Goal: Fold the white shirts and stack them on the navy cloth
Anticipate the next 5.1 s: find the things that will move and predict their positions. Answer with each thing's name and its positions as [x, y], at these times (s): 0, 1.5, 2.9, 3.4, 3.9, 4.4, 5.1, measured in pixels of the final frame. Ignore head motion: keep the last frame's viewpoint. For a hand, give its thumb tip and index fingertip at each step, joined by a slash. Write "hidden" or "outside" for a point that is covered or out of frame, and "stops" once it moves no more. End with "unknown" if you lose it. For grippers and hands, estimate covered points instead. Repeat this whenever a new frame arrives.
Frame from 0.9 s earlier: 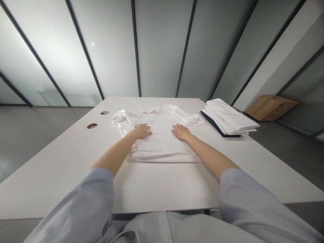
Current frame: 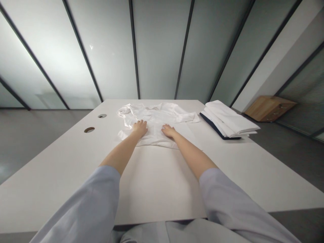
left hand: [147, 129]/[146, 124] [144, 134]/[140, 128] [150, 137]/[148, 136] [146, 132]/[146, 131] [151, 137]/[150, 135] [139, 137]/[145, 135] [143, 137]/[140, 131]
right hand: [163, 129]/[162, 127] [162, 138]/[163, 131] [159, 136]/[159, 135] [158, 143]/[157, 140] [162, 136]/[163, 139] [169, 134]/[166, 135] [166, 137]/[168, 133]

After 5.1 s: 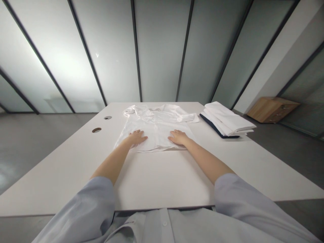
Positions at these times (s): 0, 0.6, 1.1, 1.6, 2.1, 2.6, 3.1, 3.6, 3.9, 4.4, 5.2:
white long-sleeved button-up shirt: [157, 128] [157, 136] [159, 145] [158, 149] [158, 152] [160, 164] [159, 163] [159, 162] [159, 161] [162, 159] [159, 146]
left hand: [146, 137]/[143, 132] [148, 134]/[145, 129] [148, 134]/[143, 127] [116, 123]/[117, 121] [148, 131]/[146, 126] [148, 134]/[144, 122] [148, 129]/[148, 129] [151, 123]/[151, 124] [155, 124]/[152, 118] [162, 139]/[156, 138] [158, 133]/[152, 128]
right hand: [168, 137]/[170, 134] [169, 134]/[170, 129] [169, 134]/[171, 132] [175, 133]/[178, 132] [166, 131]/[169, 128] [166, 135]/[168, 131] [165, 126]/[166, 128] [165, 122]/[164, 124] [164, 115]/[165, 112] [165, 133]/[166, 131] [170, 130]/[170, 129]

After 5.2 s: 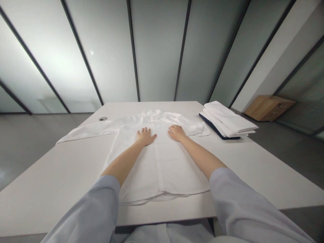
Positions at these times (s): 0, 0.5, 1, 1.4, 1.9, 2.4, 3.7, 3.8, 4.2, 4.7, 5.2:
left hand: [156, 135]/[150, 129] [154, 135]/[150, 132] [151, 128]/[152, 129] [156, 139]/[154, 134] [143, 130]/[144, 129] [147, 136]/[142, 128] [137, 134]/[139, 134] [136, 134]/[137, 136] [134, 139]/[139, 131] [130, 140]/[132, 138] [150, 137]/[148, 131]
right hand: [169, 132]/[169, 130] [179, 133]/[178, 132] [165, 127]/[161, 126] [168, 131]/[165, 129] [175, 127]/[175, 125] [181, 128]/[181, 126] [162, 140]/[161, 134] [158, 143]/[158, 136] [165, 135]/[164, 133] [168, 132]/[167, 130] [166, 136]/[168, 131]

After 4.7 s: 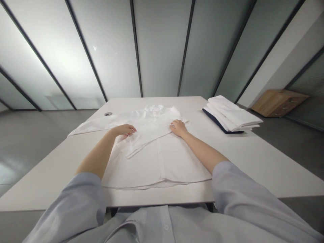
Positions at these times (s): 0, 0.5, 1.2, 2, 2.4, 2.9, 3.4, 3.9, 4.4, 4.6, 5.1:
white long-sleeved button-up shirt: [158, 141] [159, 143] [159, 151] [160, 151] [161, 149] [161, 143] [160, 139] stops
left hand: [134, 133]/[136, 132] [153, 131]/[151, 125] [149, 129]/[148, 131] [149, 131]/[150, 126] [153, 132]/[149, 131] [154, 132]/[147, 128] [145, 132]/[140, 131] [142, 140]/[144, 139] [138, 132]/[137, 130] [146, 128]/[145, 126] [153, 131]/[151, 127]
right hand: [170, 126]/[170, 124] [168, 130]/[171, 125] [187, 123]/[185, 124] [180, 120]/[181, 117] [168, 125]/[172, 122] [170, 123]/[171, 120] [168, 126]/[170, 122] [171, 124]/[172, 122] [170, 125]/[171, 124] [165, 130]/[165, 129] [165, 133]/[164, 133]

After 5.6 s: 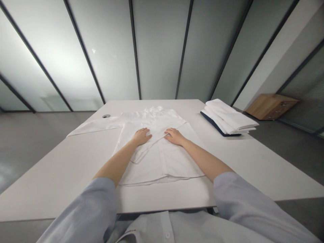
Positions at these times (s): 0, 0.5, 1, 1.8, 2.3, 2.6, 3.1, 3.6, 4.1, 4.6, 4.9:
left hand: [151, 135]/[149, 130] [149, 132]/[147, 131] [132, 127]/[128, 126] [113, 129]/[112, 129] [133, 119]/[132, 116] [153, 130]/[152, 131] [148, 130]/[149, 129] [151, 133]/[155, 131] [148, 132]/[152, 130] stops
right hand: [164, 137]/[163, 134] [165, 137]/[163, 134] [165, 137]/[163, 134] [165, 137]/[164, 134] [165, 137]/[163, 134] [165, 137]/[164, 134] [160, 127]/[162, 128] [155, 119]/[154, 120] [183, 118]/[181, 118] [181, 116]/[178, 120] [182, 119]/[179, 121]

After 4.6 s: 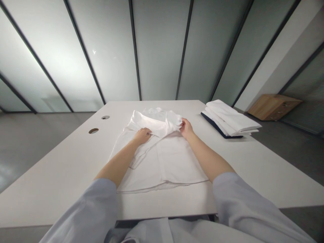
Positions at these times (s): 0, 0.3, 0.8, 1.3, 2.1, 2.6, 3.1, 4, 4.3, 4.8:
white long-sleeved button-up shirt: [158, 144] [159, 144] [157, 144] [157, 144] [157, 145] [159, 159] [159, 160] [159, 163] [159, 164] [159, 171]
left hand: [149, 135]/[152, 133] [149, 135]/[152, 133] [143, 132]/[142, 128] [129, 128]/[131, 128] [139, 131]/[137, 127] [134, 126]/[134, 124] [132, 125]/[132, 123] [137, 132]/[138, 127] [142, 131]/[141, 130] [148, 135]/[145, 131]
right hand: [181, 117]/[178, 121] [182, 120]/[179, 123] [170, 125]/[171, 125] [182, 138]/[179, 136] [171, 138]/[171, 132] [175, 133]/[175, 130] [168, 131]/[169, 127] [172, 135]/[173, 130] [171, 131]/[172, 130] [165, 134]/[167, 129]

